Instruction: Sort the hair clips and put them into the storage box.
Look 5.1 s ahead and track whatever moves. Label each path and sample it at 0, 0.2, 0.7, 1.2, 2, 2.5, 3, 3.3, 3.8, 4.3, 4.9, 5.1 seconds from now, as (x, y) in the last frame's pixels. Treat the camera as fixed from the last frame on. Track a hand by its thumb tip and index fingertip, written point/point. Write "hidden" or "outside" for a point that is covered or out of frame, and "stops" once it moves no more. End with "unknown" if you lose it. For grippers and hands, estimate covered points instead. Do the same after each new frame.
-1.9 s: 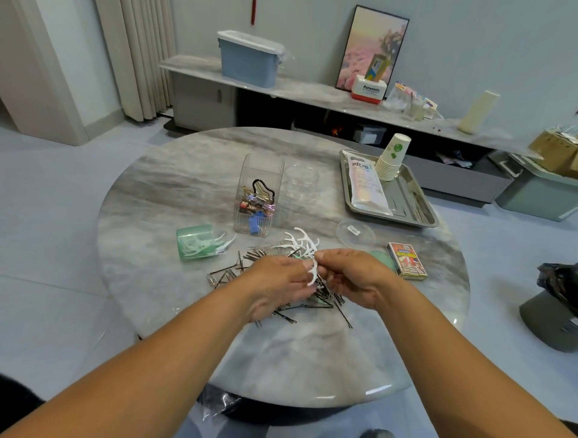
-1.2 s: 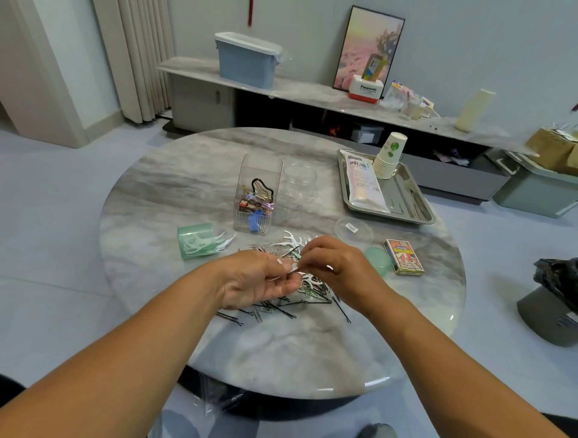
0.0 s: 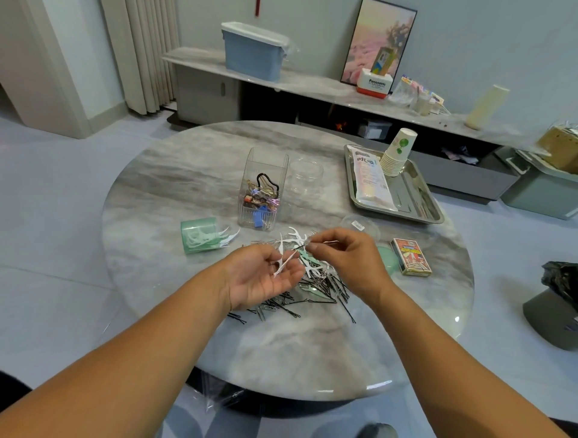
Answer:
bunch of white floss picks: (284, 264) (282, 265) (266, 258) (268, 250) (270, 251) (279, 242) (303, 243) (300, 239) (300, 238) (304, 229) (302, 229) (304, 235)
left hand: (284, 259)/(303, 257) (287, 260)/(301, 261) (273, 251)/(287, 254) (274, 249)/(284, 236) (276, 229)/(289, 252) (291, 230)/(297, 242) (320, 237)/(323, 240) (314, 220)/(323, 239) (303, 209)/(319, 240) (295, 199)/(325, 226) (299, 199)/(326, 226) (302, 198)/(327, 235)
right hand: (310, 248)/(311, 242) (297, 257)/(293, 255) (318, 251)/(324, 261) (274, 271)/(278, 275) (313, 252)/(308, 250) (348, 246)/(348, 237) (350, 278)/(359, 273) (363, 272)/(360, 269) (355, 254)/(362, 256) (324, 230)/(318, 236) (321, 229)/(319, 235) (317, 228)/(312, 223)

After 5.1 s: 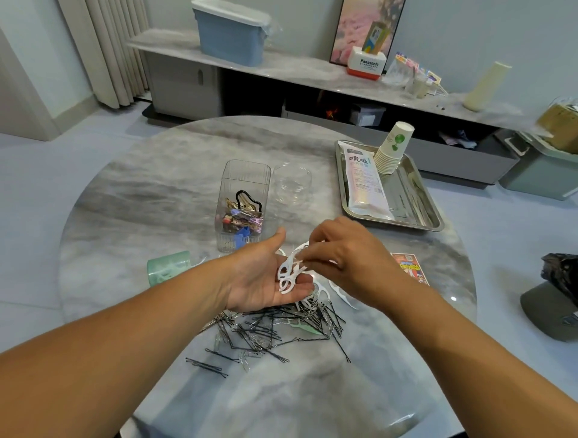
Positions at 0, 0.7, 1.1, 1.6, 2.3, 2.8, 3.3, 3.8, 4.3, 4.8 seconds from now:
bunch of white floss picks: (289, 271) (276, 266) (275, 269) (268, 269) (262, 267) (250, 273) (251, 267) (260, 261) (265, 263) (256, 257)
left hand: (286, 227)/(315, 271) (292, 255)/(291, 264) (279, 229)/(297, 269) (284, 239)/(291, 266) (267, 226)/(286, 266) (264, 219)/(282, 261) (265, 235)/(276, 267) (263, 225)/(283, 262) (267, 220)/(290, 257) (273, 240)/(269, 256)
right hand: (303, 264)/(297, 257) (340, 293)/(347, 294) (320, 252)/(322, 253) (329, 250)/(321, 239) (320, 266)/(321, 263) (257, 273)/(252, 271) (305, 256)/(295, 241) (322, 239)/(318, 230) (271, 248)/(277, 251) (284, 265)/(307, 275)

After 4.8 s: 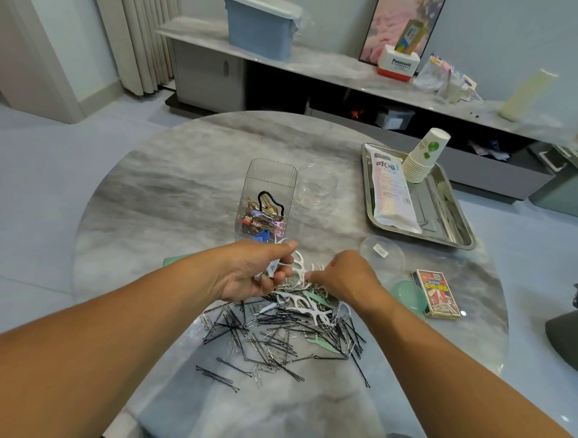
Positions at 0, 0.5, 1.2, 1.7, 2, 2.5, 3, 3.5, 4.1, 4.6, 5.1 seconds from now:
bunch of white floss picks: (275, 265) (276, 265) (289, 263) (284, 263) (279, 264) (258, 266) (265, 266) (281, 269) (266, 265) (271, 265) (277, 267)
left hand: (296, 247)/(290, 264) (282, 226)/(300, 267) (287, 218)/(320, 261) (282, 216)/(309, 262) (282, 218)/(305, 261) (272, 229)/(281, 269) (271, 226)/(287, 268) (283, 223)/(307, 265) (270, 224)/(290, 267) (274, 226)/(292, 267) (276, 221)/(298, 263)
right hand: (303, 273)/(326, 286) (320, 264)/(324, 264) (296, 259)/(296, 260) (308, 254)/(313, 254) (301, 252)/(288, 245) (293, 281)/(291, 260) (321, 271)/(320, 264) (287, 260)/(287, 268) (303, 280)/(322, 280) (323, 267)/(328, 262) (290, 250)/(288, 248)

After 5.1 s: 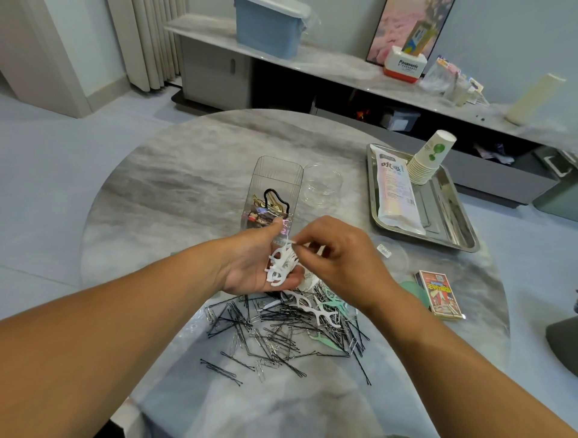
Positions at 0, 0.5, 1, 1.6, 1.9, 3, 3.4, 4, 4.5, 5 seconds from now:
bunch of white floss picks: (282, 264) (271, 259) (271, 260) (270, 261) (269, 260) (277, 260) (285, 257) (283, 257) (289, 262) (291, 266)
green floss pick: (335, 304) (335, 304) (335, 304) (335, 304) (335, 304) (335, 304) (339, 294) (345, 279) (329, 275) (307, 262)
left hand: (282, 218)/(303, 260) (277, 217)/(295, 260) (277, 220)/(292, 263) (279, 220)/(292, 263) (276, 220)/(291, 262) (305, 251)/(304, 259) (309, 263)/(308, 260) (289, 219)/(308, 257) (293, 221)/(312, 261) (296, 218)/(321, 265)
right hand: (297, 247)/(294, 245) (318, 278)/(340, 290) (314, 277)/(314, 277) (321, 284)/(316, 284) (327, 274)/(322, 281) (341, 293)/(348, 284) (324, 304)/(339, 291) (339, 269)/(342, 262) (325, 255)/(322, 256) (315, 251)/(305, 250)

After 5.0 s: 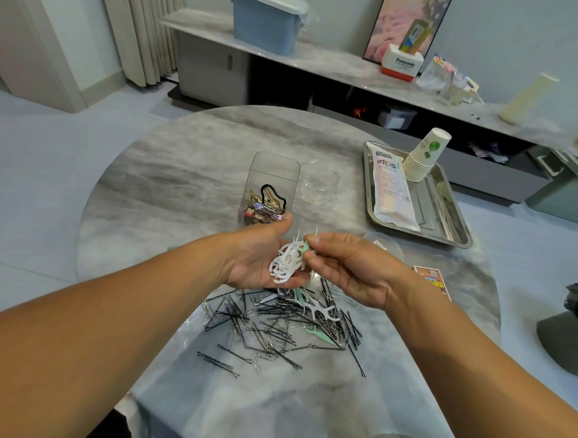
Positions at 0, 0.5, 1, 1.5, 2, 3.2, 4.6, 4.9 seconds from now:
bunch of white floss picks: (287, 260) (285, 259) (291, 250) (300, 255) (307, 251) (326, 251) (316, 254) (333, 247)
green floss pick: (303, 247) (287, 248) hidden hidden hidden hidden hidden hidden
left hand: (293, 213)/(317, 259) (301, 215)/(317, 252) (317, 258)/(315, 256) (321, 278)/(315, 272) (318, 284)/(309, 269) (320, 288)/(319, 261) (304, 259)/(304, 255) (225, 278)/(220, 236)
right hand: (311, 245)/(302, 244) (304, 248)/(300, 241) (321, 225)/(325, 212) (310, 224)/(294, 236) (308, 211)/(313, 227) (299, 227)/(286, 237) (322, 220)/(307, 236) (349, 215)/(335, 227)

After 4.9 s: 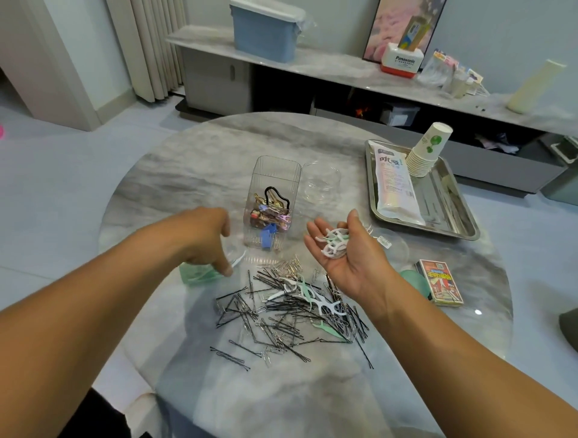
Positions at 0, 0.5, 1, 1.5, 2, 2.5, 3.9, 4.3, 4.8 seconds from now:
bunch of white floss picks: (335, 243) (330, 247) (330, 251) (347, 243) (322, 256) (328, 256) (327, 257) (340, 278) (335, 276)
green translucent plastic jar: (201, 270) (243, 266) (322, 287) (333, 288) (326, 286) (333, 283) (336, 292) (343, 311) (336, 313)
left hand: (232, 276)/(227, 237) (249, 287)/(245, 244) (327, 296)/(322, 235) (343, 292)/(338, 234) (324, 285)/(325, 239) (318, 278)/(328, 230) (336, 291)/(323, 198) (330, 295)/(343, 252) (325, 298)/(347, 247)
right hand: (349, 211)/(336, 224) (338, 222)/(336, 233) (339, 223)/(334, 235) (315, 226)/(322, 229) (332, 225)/(315, 228) (346, 223)/(321, 221) (338, 222)/(319, 225) (377, 226)/(357, 251) (370, 200)/(331, 214)

